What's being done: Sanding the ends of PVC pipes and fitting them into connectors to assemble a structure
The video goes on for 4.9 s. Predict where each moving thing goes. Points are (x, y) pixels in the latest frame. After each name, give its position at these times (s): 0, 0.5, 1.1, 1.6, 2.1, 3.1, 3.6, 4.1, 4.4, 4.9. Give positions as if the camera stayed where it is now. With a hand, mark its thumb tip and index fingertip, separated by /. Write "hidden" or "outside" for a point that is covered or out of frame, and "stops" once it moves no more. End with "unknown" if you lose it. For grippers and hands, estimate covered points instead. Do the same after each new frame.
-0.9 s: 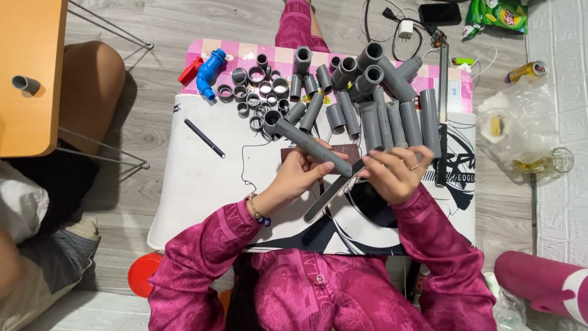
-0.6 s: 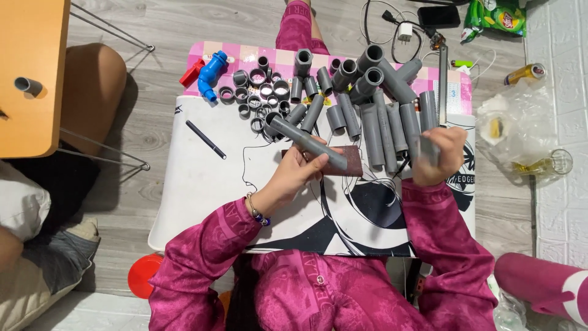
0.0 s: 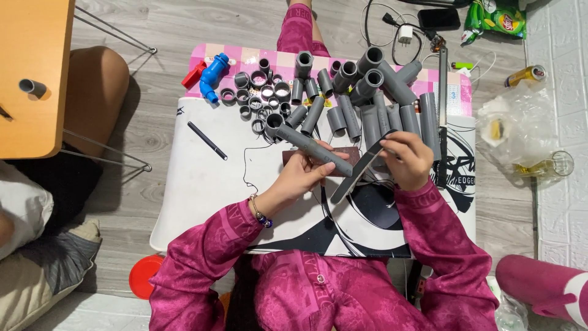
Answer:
flat black sanding file: (359, 168) (354, 173) (343, 185) (342, 186) (343, 183) (344, 180) (349, 175) (354, 169) (340, 187) (338, 183)
right hand: (379, 146)/(379, 140) (370, 152)/(374, 144) (360, 163)/(366, 149) (358, 163)/(366, 148) (357, 162)/(365, 149) (362, 158)/(368, 156) (370, 154)/(374, 150) (374, 150)/(381, 148) (358, 167)/(362, 164) (356, 165)/(362, 163)

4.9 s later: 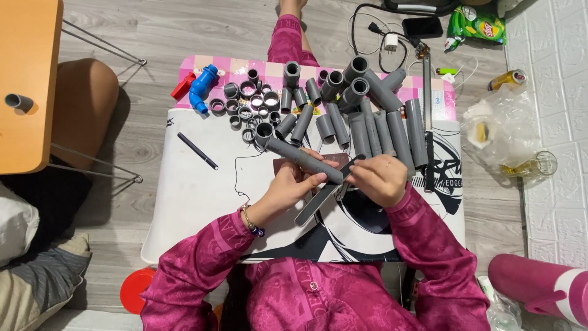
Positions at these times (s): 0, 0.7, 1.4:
flat black sanding file: (328, 189) (356, 160) (341, 189)
right hand: (345, 170)/(351, 168) (376, 146)/(381, 142) (355, 163)/(356, 165)

